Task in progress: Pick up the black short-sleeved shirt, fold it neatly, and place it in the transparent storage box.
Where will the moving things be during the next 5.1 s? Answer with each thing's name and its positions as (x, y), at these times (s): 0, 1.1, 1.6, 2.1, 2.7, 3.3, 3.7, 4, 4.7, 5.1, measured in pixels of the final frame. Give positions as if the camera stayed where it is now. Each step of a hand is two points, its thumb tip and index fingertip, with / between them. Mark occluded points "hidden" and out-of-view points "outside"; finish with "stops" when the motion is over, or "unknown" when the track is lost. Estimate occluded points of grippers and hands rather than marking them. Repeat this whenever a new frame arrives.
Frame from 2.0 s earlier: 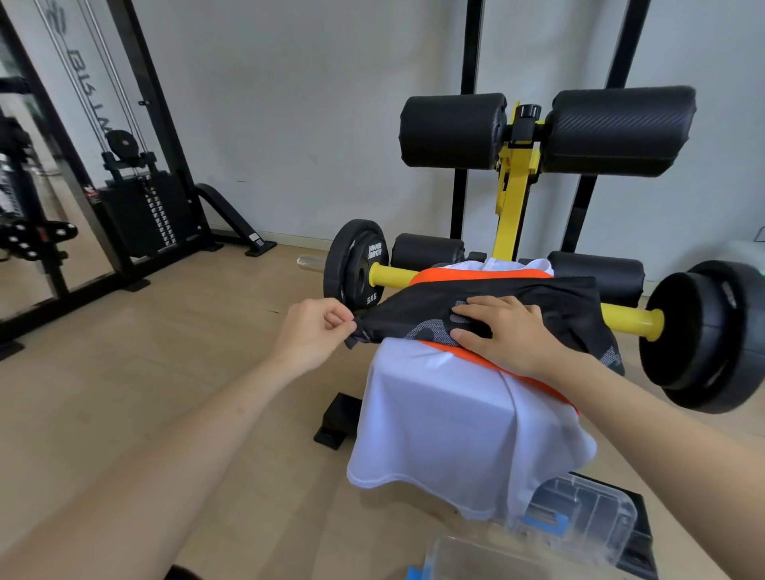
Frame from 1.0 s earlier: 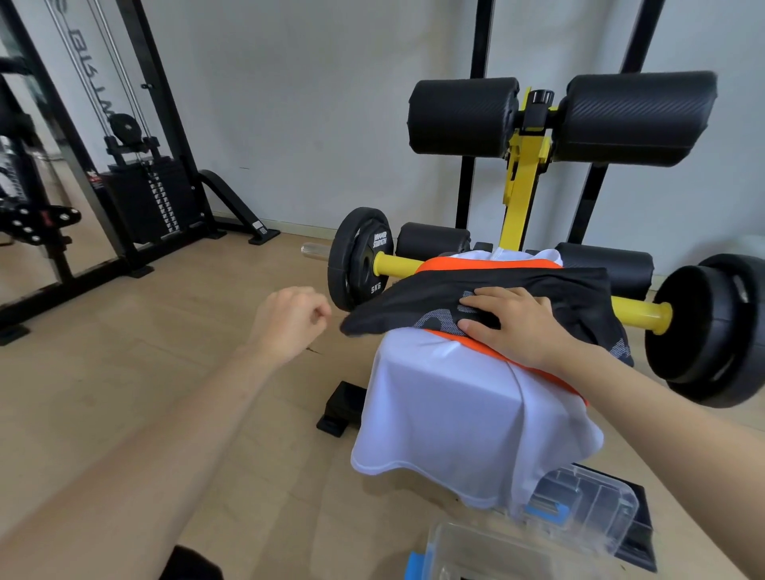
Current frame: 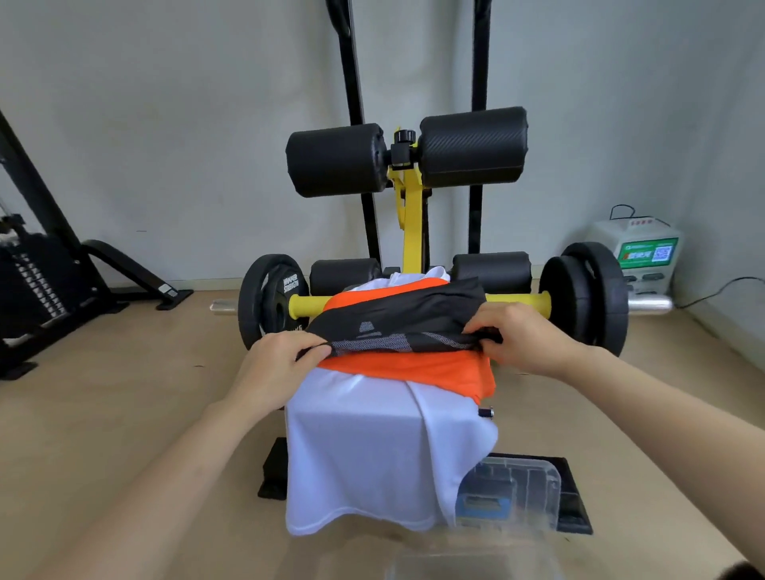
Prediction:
black shirt with gray pattern: (400, 319) (402, 336) (404, 331) (405, 339) (394, 339) (414, 334) (381, 339) (375, 338) (401, 328) (397, 341)
left hand: (323, 347)/(332, 351) (495, 358)/(490, 337) (502, 349)/(500, 353) (507, 348)/(501, 333) (476, 301)/(482, 303) (405, 314)/(408, 294) (357, 329)/(346, 291) (348, 345)/(358, 314) (369, 315)/(367, 278) (343, 347)/(354, 311)
right hand: (489, 345)/(465, 335) (546, 324)/(544, 318) (510, 321)/(498, 338) (511, 324)/(505, 312) (496, 331)/(485, 278) (461, 344)/(457, 315) (423, 339)/(422, 310) (408, 331)/(403, 303) (441, 321)/(443, 293) (439, 330)/(441, 299)

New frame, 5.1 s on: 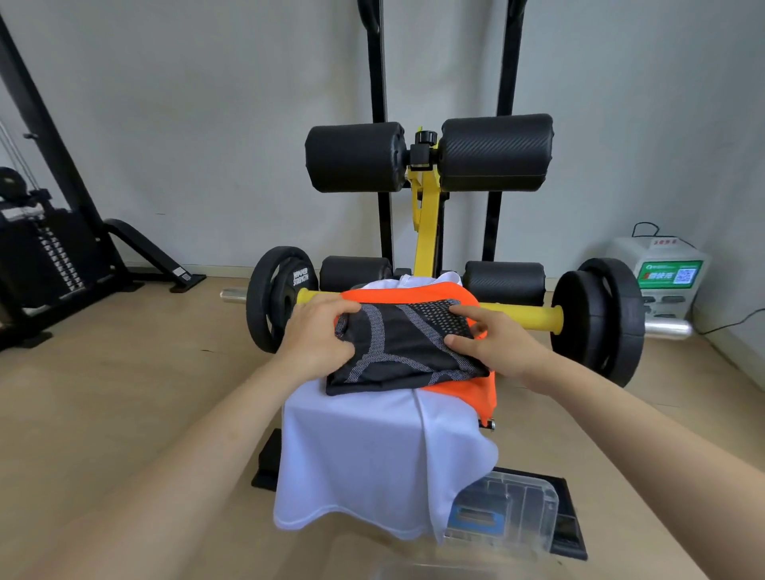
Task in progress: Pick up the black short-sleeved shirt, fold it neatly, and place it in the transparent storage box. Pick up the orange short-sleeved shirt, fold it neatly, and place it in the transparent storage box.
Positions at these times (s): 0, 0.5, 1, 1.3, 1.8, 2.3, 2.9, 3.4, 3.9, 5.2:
black shirt with gray pattern: (400, 344) (412, 347) (426, 338) (402, 346) (359, 359) (372, 362) (358, 392) outside outside outside
left hand: (345, 346)/(360, 311) (410, 359)/(402, 323) (419, 379)/(404, 327) (382, 377)/(376, 346) (362, 375)/(353, 357) (378, 393)/(391, 376) (371, 374)/(378, 310) (367, 523)/(351, 497) outside outside
right hand: (445, 337)/(449, 306) (454, 355)/(447, 309) (482, 328)/(461, 277) (464, 332)/(436, 278) (397, 368)/(378, 320) (410, 345)/(434, 351) (393, 396)/(398, 359) (443, 526)/(434, 478) outside outside

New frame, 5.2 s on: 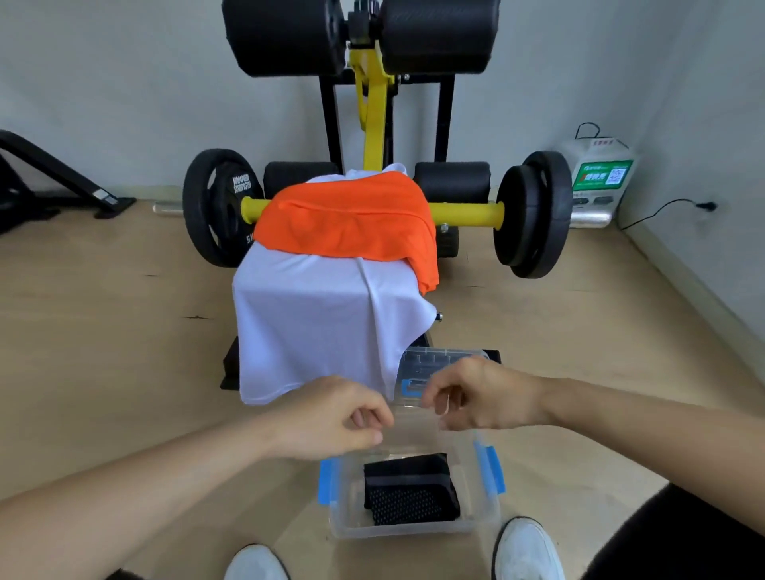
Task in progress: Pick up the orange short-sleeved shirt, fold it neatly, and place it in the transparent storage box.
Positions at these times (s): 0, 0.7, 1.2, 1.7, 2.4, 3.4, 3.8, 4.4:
orange shirt: (353, 221) (352, 208) (357, 202) (387, 211) (399, 223) (454, 279) (486, 317) (433, 323)
left hand: (381, 434)/(392, 424) (380, 253)/(379, 242) (366, 204)/(367, 209) (332, 230)/(327, 238) (383, 282)/(373, 249) (415, 251)/(414, 253) (428, 267)/(412, 260) (406, 195)/(411, 204)
right hand: (444, 421)/(428, 409) (411, 269)/(412, 244) (429, 238)/(427, 238) (509, 203)/(504, 196) (447, 191)/(448, 199) (460, 170)/(452, 176) (530, 184)/(520, 190) (488, 214)/(467, 206)

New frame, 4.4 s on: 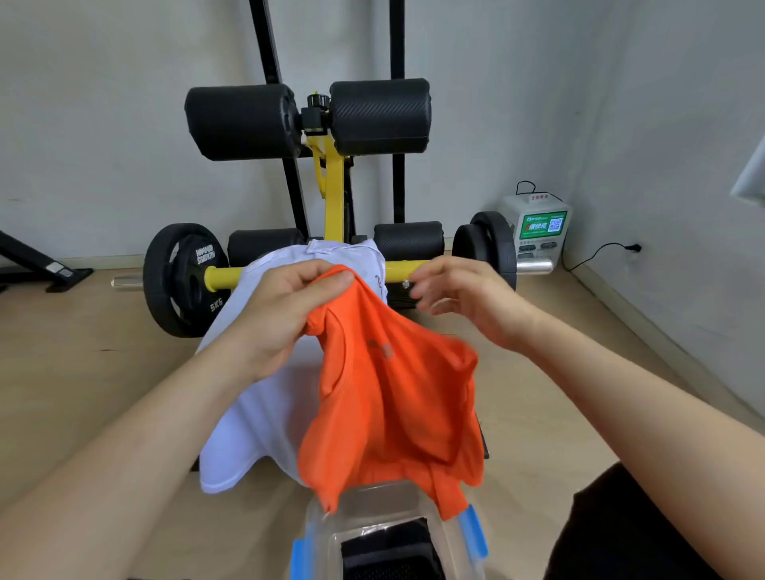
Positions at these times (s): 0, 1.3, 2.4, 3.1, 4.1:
orange shirt: (388, 395) (442, 376) (431, 393) (314, 357) (298, 336)
left hand: (353, 280)/(358, 286) (417, 437)/(399, 423) (359, 394)/(352, 368) (128, 225)/(140, 234) (168, 196)/(170, 199)
right hand: (431, 286)/(412, 280) (465, 234)/(470, 240) (506, 256)/(502, 263) (417, 223)/(420, 229) (356, 180)/(360, 185)

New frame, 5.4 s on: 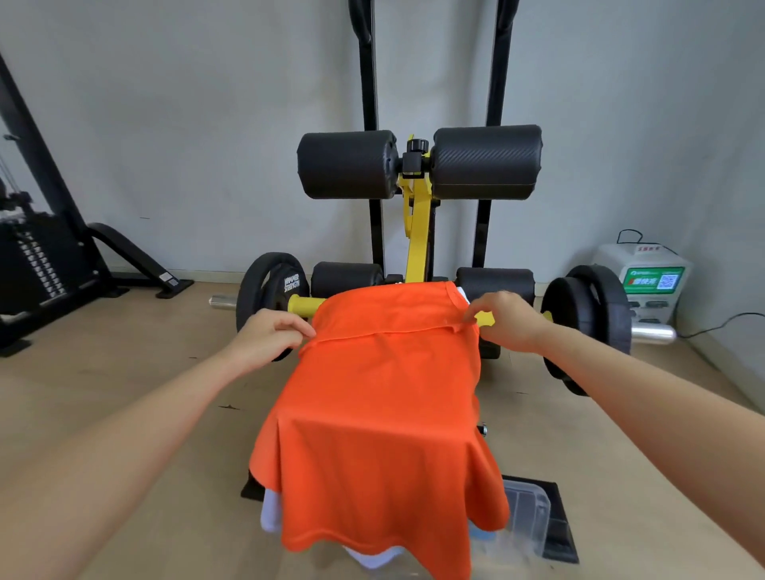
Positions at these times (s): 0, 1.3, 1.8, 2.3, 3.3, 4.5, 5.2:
orange shirt: (382, 413) (393, 414) (411, 415) (395, 414) (392, 419) (397, 371) (382, 359)
left hand: (296, 346)/(315, 341) (443, 445)/(443, 422) (511, 484)/(495, 456) (515, 501)/(486, 458) (498, 496)/(471, 476) (392, 302)/(389, 307) (334, 359)/(326, 359)
right hand: (486, 331)/(464, 327) (494, 493)/(505, 492) (539, 449)/(525, 413) (513, 437)/(485, 411) (487, 408)/(496, 415) (492, 332)/(496, 338) (454, 336)/(450, 334)

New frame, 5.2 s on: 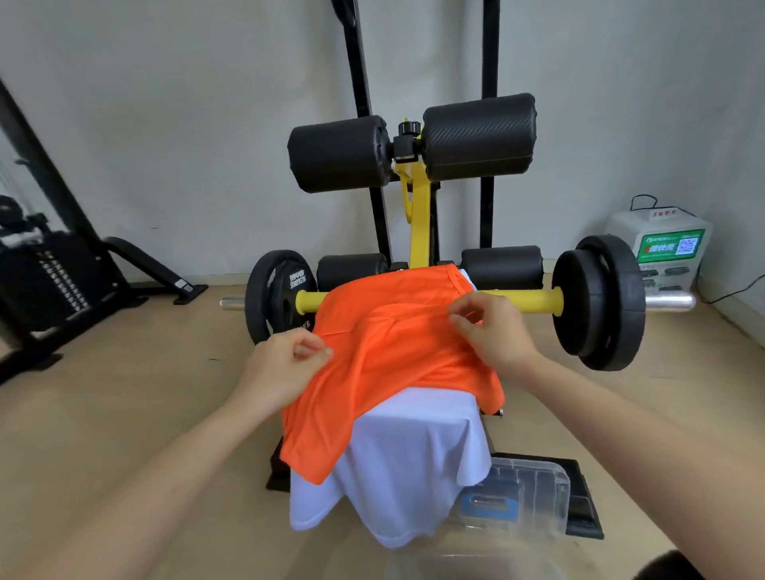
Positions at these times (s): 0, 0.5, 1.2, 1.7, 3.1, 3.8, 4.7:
orange shirt: (382, 347) (378, 343) (335, 368) (364, 355) (400, 346) (412, 354) (402, 331)
left hand: (335, 350)/(328, 351) (324, 434)/(292, 412) (248, 365)/(247, 369) (262, 361)/(255, 347) (348, 380)/(356, 380) (337, 317)/(346, 315) (367, 303)/(371, 296)
right hand: (455, 319)/(450, 316) (329, 370)/(311, 348) (335, 329)/(341, 330) (376, 322)/(365, 308) (507, 363)/(512, 373) (525, 332)/(518, 332) (478, 336)/(468, 321)

